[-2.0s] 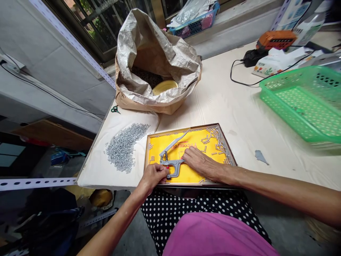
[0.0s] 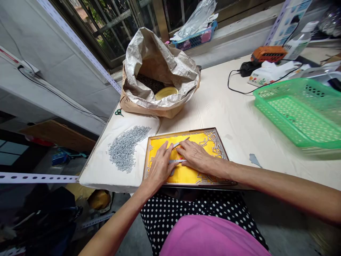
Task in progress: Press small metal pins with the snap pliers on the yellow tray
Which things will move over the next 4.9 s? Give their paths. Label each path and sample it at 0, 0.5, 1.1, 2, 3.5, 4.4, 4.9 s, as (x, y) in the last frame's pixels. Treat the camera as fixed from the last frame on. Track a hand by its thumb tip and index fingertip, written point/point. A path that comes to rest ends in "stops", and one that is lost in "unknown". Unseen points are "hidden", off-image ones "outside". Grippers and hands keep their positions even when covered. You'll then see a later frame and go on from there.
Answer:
small metal pin: hidden hidden hidden (157, 161) (166, 173) (167, 174) hidden
left hand: (175, 159)/(173, 147) (166, 168)/(162, 175) (153, 165)/(154, 171) (156, 159)/(157, 161) (171, 173)/(164, 179) (167, 169)/(164, 170) (178, 159)/(178, 153)
right hand: (180, 162)/(179, 153) (182, 161)/(182, 160) (184, 161)/(186, 162) (183, 159)/(184, 163) (180, 144)/(180, 147) (186, 168)/(185, 154) (182, 154)/(180, 154)

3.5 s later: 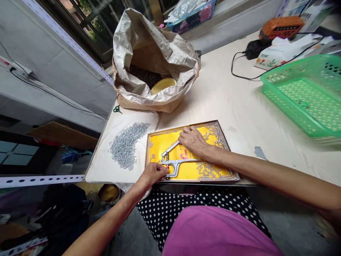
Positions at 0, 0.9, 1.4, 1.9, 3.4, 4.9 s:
silver snap pliers: (174, 159) (176, 161) (179, 154) (171, 155) (172, 158) (166, 151)
left hand: (173, 170)/(165, 176) (168, 166)/(166, 167) (179, 156)/(179, 149) (164, 152)/(164, 148) (134, 152)/(133, 154) (127, 162)/(127, 163)
right hand: (181, 140)/(181, 143) (187, 164)/(186, 150) (183, 150)/(182, 151) (181, 155)/(183, 153) (184, 157)/(186, 161) (126, 160)/(129, 162)

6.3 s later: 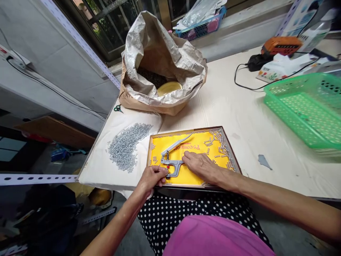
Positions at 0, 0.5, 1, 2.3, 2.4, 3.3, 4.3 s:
silver snap pliers: (175, 161) (175, 162) (175, 162) (183, 157) (184, 156) (173, 155) (180, 156)
left hand: (172, 171)/(166, 176) (173, 172)/(167, 174) (171, 173)/(167, 173) (180, 162)/(181, 152) (181, 161)/(182, 157) (170, 165)/(174, 161) (168, 160)/(168, 158)
right hand: (188, 163)/(186, 167) (188, 165)/(186, 167) (188, 165)/(185, 167) (191, 156)/(188, 153) (191, 156)/(190, 156) (183, 141)/(184, 143) (184, 160)/(189, 157)

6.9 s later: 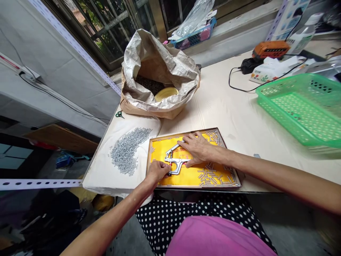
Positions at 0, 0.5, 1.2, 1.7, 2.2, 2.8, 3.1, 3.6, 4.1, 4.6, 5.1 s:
small metal pin: (170, 169) (170, 169) hidden hidden hidden hidden (152, 159) hidden hidden hidden hidden
left hand: (172, 168)/(170, 173) (172, 167)/(168, 173) (182, 163)/(183, 153) (180, 161)/(179, 155) (189, 171)/(190, 169) (161, 170)/(161, 174) (150, 161)/(152, 161) (135, 161)/(137, 164) (164, 171)/(164, 174) (169, 172)/(168, 177) (172, 173)/(167, 177)
right hand: (185, 166)/(179, 144) (184, 164)/(180, 147) (189, 161)/(188, 151) (187, 157)/(186, 155) (184, 143)/(185, 145) (185, 164)/(187, 167) (188, 164)/(191, 167) (188, 164)/(191, 167) (190, 170)/(186, 172) (190, 169)/(185, 172) (188, 165)/(185, 169)

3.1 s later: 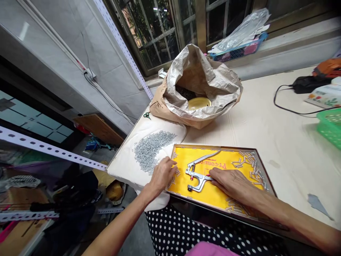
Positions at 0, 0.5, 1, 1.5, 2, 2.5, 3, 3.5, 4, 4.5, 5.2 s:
silver snap pliers: (200, 175) (200, 175) (199, 175) (199, 174) (198, 174) (197, 174) (198, 174) (206, 172) (204, 173) (194, 175) (199, 177)
small metal pin: hidden hidden (188, 178) (190, 182) (190, 184) (190, 184) hidden hidden hidden (186, 183) (190, 186)
left hand: (173, 165)/(175, 165) (157, 160)/(158, 164) (188, 179)/(187, 182) (192, 182)/(190, 186) (196, 184)/(189, 186) (195, 185)/(190, 187) (194, 181)/(192, 178) (207, 180)/(206, 165) (205, 181)/(206, 166) (185, 180)/(183, 185) (193, 186)/(188, 194)
right hand: (214, 179)/(216, 184) (213, 179)/(216, 183) (217, 187)/(211, 188) (216, 185)/(210, 187) (214, 181)/(210, 184) (210, 184)/(203, 158) (210, 181)/(202, 163) (215, 173)/(211, 169) (209, 174)/(207, 162) (206, 183)/(207, 180) (217, 184)/(214, 186)

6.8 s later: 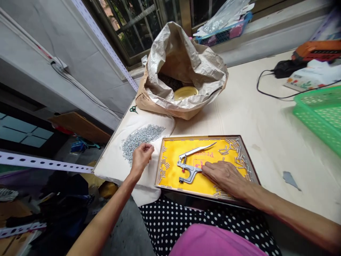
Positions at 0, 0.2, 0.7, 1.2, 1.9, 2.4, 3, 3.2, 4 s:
silver snap pliers: (190, 167) (192, 167) (190, 168) (189, 166) (189, 167) (189, 167) (197, 164) (197, 165) (189, 166)
small metal pin: (151, 146) (177, 169) (182, 176) (182, 175) (182, 177) (182, 177) hidden hidden hidden
left hand: (155, 148)/(154, 149) (179, 172)/(175, 170) (185, 173)/(180, 178) (183, 175)/(181, 179) (188, 179)/(181, 182) (182, 174)/(180, 180) (199, 168)/(197, 164) (200, 167)/(197, 164) (199, 181)/(199, 174)
right hand: (207, 171)/(207, 175) (208, 171)/(206, 174) (206, 173)/(202, 174) (204, 169)/(202, 171) (200, 175)/(199, 162) (202, 172)/(202, 154) (202, 164)/(203, 164) (202, 164)/(203, 162) (199, 151)/(201, 152)

